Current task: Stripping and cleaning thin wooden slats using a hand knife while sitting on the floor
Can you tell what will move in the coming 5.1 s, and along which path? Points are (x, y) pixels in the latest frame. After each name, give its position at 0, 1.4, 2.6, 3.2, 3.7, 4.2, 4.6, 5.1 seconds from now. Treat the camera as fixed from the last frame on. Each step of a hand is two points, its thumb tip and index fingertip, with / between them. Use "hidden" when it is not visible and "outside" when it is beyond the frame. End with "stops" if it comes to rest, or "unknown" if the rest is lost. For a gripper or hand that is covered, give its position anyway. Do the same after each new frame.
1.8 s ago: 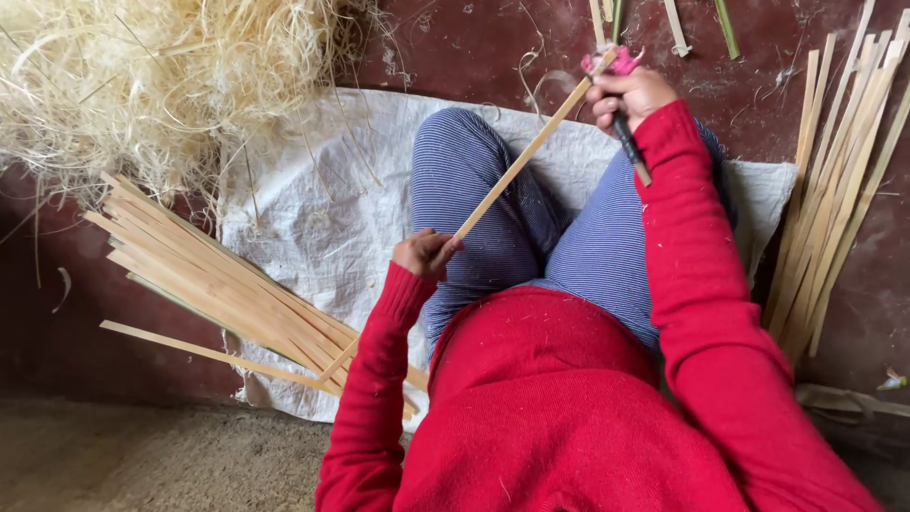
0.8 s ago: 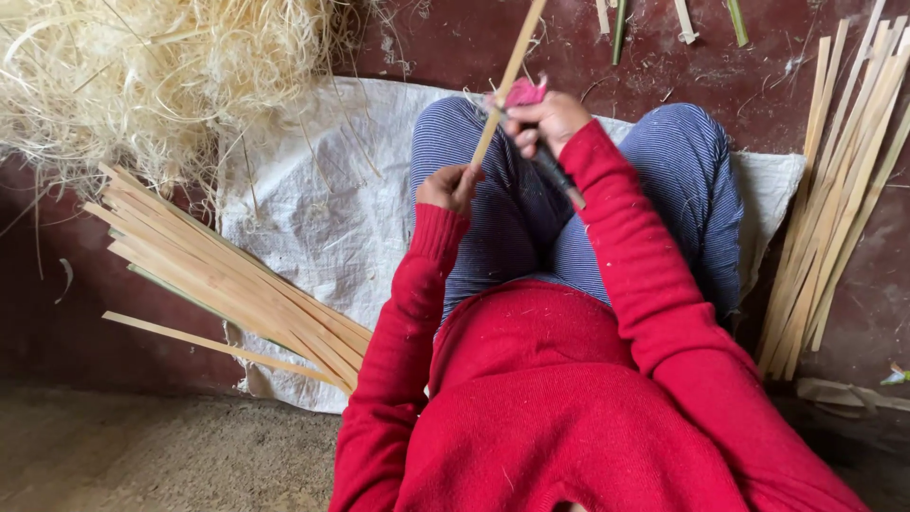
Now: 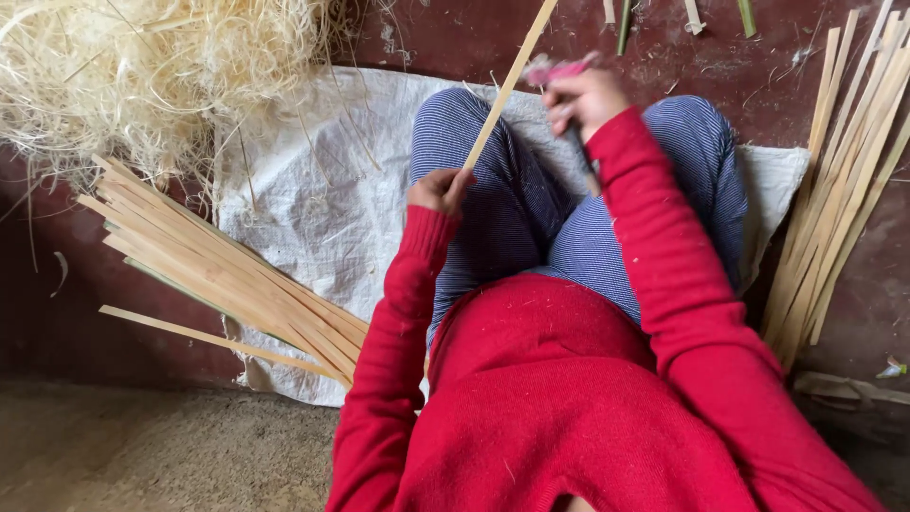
thin wooden slat: (475, 154) (481, 151) (479, 173) (462, 208) (433, 215) (494, 155) (487, 178) (468, 197)
black-handled knife: (574, 139) (550, 163) (567, 157) (593, 140) (654, 117) (551, 187) (569, 156) (625, 115)
left hand: (469, 172)/(474, 184) (474, 169)/(471, 181) (481, 177)/(479, 184) (460, 217)/(459, 224) (431, 224)/(435, 233) (493, 170)/(491, 176) (491, 182)/(491, 187) (471, 206)/(472, 207)
right hand: (547, 83)/(537, 82) (511, 118)/(501, 103) (525, 117)/(523, 104) (551, 91)/(549, 84) (640, 44)/(629, 51) (505, 140)/(515, 144) (537, 102)/(537, 99) (615, 45)/(602, 34)

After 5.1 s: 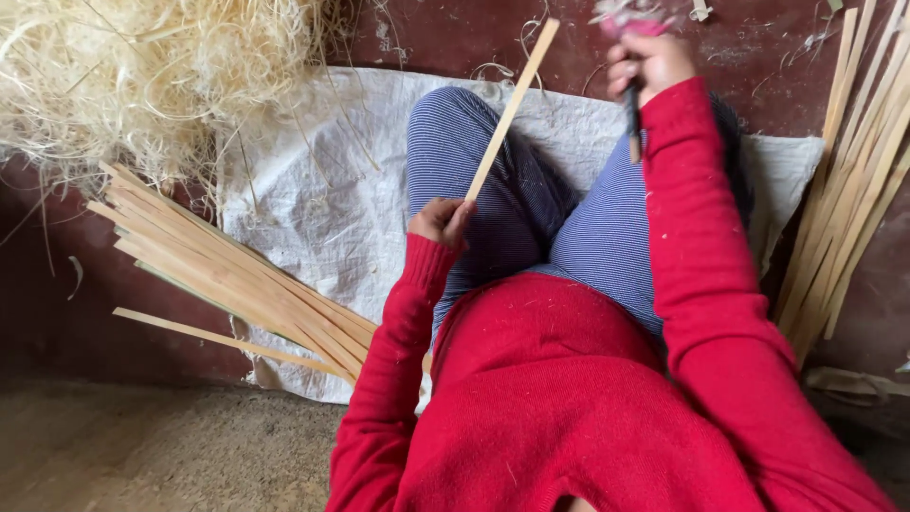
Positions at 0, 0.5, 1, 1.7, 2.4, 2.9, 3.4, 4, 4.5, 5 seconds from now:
thin wooden slat: (471, 196) (497, 148) (490, 180) (466, 191) (462, 218) (92, 215) (555, 90) (561, 94) (577, 123) (647, 151)
black-handled knife: (631, 108) (554, 185) (588, 143) (597, 148) (643, 130) (614, 141) (630, 148) (618, 155) (632, 161) (684, 191)
left hand: (474, 205)/(475, 206) (491, 156)/(495, 162) (491, 185)/(495, 193) (476, 183)/(479, 195) (467, 214)/(466, 229) (67, 234)/(65, 215) (405, 146)/(400, 125) (324, 182)/(310, 161) (292, 150)/(255, 139) (439, 45)/(429, 16)
right hand: (620, 37)/(607, 25) (509, 134)/(515, 139) (551, 93)/(542, 83) (569, 84)/(567, 83) (620, 67)/(621, 65) (625, 40)/(576, 69) (638, 56)/(631, 69) (621, 69)/(614, 84) (662, 80)/(652, 91) (743, 113)/(732, 116)

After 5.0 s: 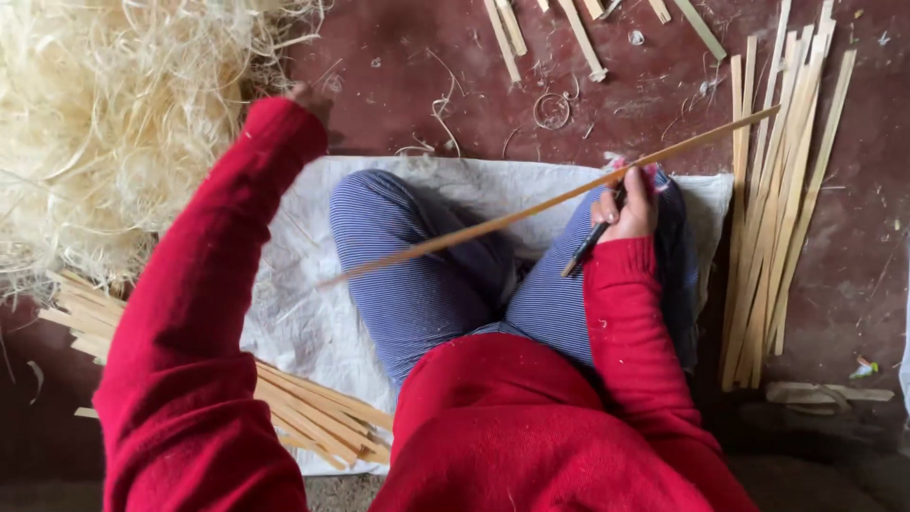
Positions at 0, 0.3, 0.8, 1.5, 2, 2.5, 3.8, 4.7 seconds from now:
thin wooden slat: (555, 201) (543, 216) (604, 260) (554, 249) (633, 295) (668, 299) (580, 279) (674, 306)
black-handled knife: (594, 235) (594, 229) (599, 235) (600, 228) (603, 238) (618, 242) (617, 232) (631, 239)
small bunch of curly wood shavings: (444, 119) (444, 119) (548, 81) hidden hidden hidden hidden hidden
left hand: (342, 127)/(329, 98) (437, 153)/(410, 91) (533, 114)/(552, 97) (215, 75)/(193, 62) (609, 80)/(619, 7) (665, 128)/(683, 73) (491, 78)/(491, 41) (632, 155)/(655, 121)
right hand: (632, 159)/(623, 163) (637, 156)/(619, 162) (641, 169)/(637, 169) (646, 164)/(633, 166) (655, 178)/(649, 177) (678, 189)/(667, 197) (677, 172)/(667, 175) (688, 196)/(682, 198)

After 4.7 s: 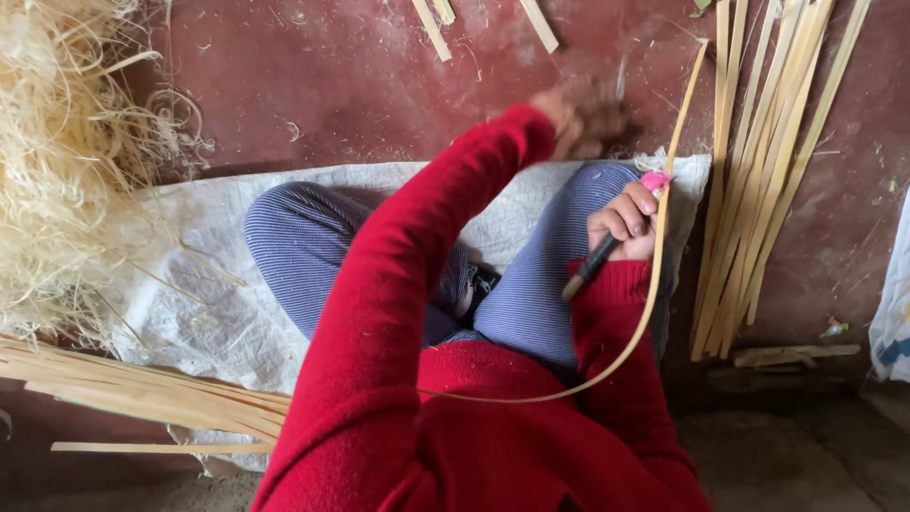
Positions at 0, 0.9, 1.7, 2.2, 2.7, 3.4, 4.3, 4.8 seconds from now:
thin wooden slat: (637, 336) (571, 243) (458, 226) (424, 209) (408, 250) (396, 187) (406, 231) (401, 232)
black-handled knife: (596, 257) (585, 225) (484, 270) (480, 268) (459, 299) (466, 246) (462, 288) (457, 294)
right hand: (659, 212)/(654, 211) (641, 151)/(625, 176) (477, 190)/(475, 206) (471, 195)/(449, 210) (407, 235)/(411, 214) (445, 192)/(439, 195) (410, 248)/(396, 230) (400, 257)/(385, 237)

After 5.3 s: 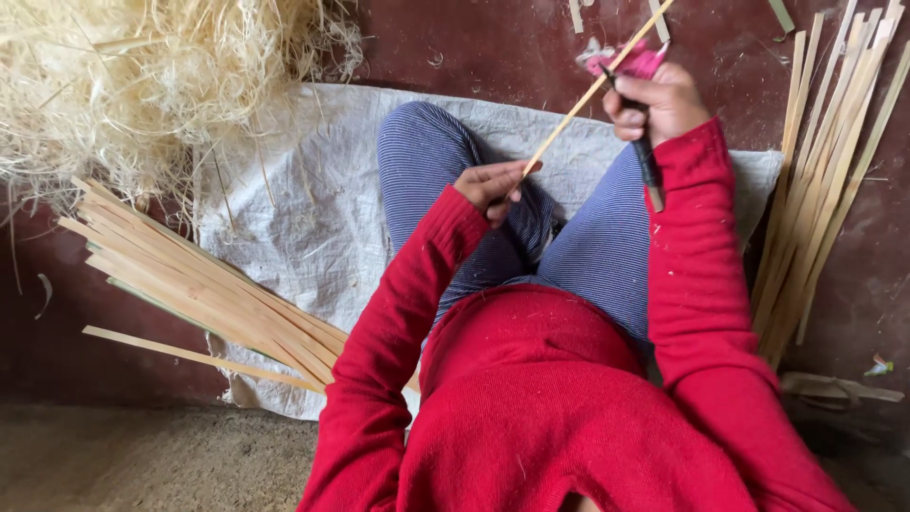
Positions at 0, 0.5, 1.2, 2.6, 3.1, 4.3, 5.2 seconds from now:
thin wooden slat: (529, 166) (476, 161) (508, 141) (491, 169) (490, 236) (501, 160) (465, 222)
black-handled knife: (640, 145) (643, 139) (567, 187) (555, 185) (629, 147) (557, 199) (671, 110)
left hand: (519, 174)/(535, 165) (477, 159)/(490, 161) (520, 144)/(516, 144) (494, 168)/(494, 177) (495, 234)/(498, 240) (506, 160)/(505, 185) (462, 231)/(476, 243)
right hand: (616, 86)/(596, 68) (629, 74)/(617, 55) (518, 143)/(519, 142) (504, 146)/(508, 147) (596, 93)/(593, 88) (508, 157)/(499, 149) (652, 50)/(649, 53)

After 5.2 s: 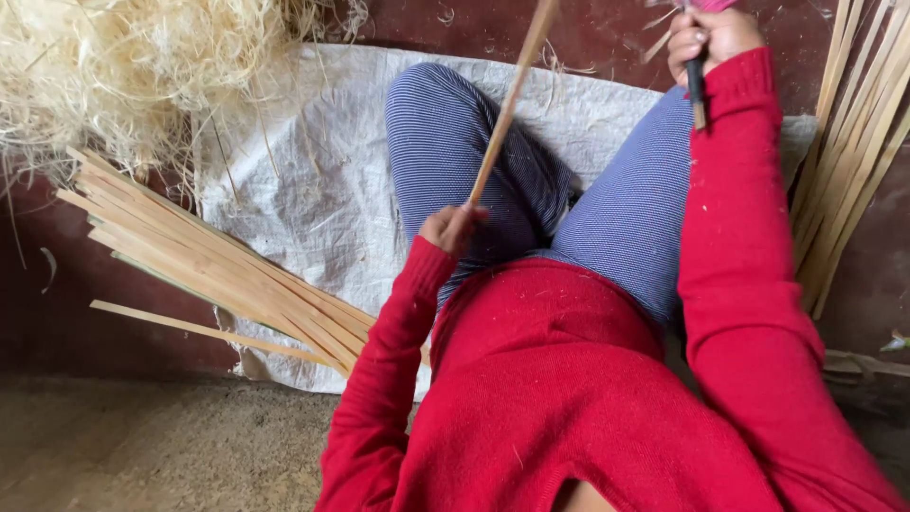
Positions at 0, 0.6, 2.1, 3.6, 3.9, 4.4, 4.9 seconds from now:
thin wooden slat: (475, 196) (499, 142) (513, 128) (465, 252) (446, 182) (493, 138) (502, 134)
black-handled knife: (695, 74) (581, 170) (579, 172) (610, 115) (615, 102) (566, 177) (566, 178)
left hand: (471, 206)/(486, 218) (500, 131)/(514, 124) (528, 134)/(513, 153) (467, 246)/(472, 268) (447, 175)/(469, 180) (491, 142)/(504, 135) (512, 136)/(497, 159)
right hand: (678, 7)/(675, 10) (543, 115)/(522, 107) (526, 125)/(504, 117) (571, 81)/(564, 74) (589, 41)/(582, 45) (515, 125)/(492, 112) (508, 130)/(499, 124)

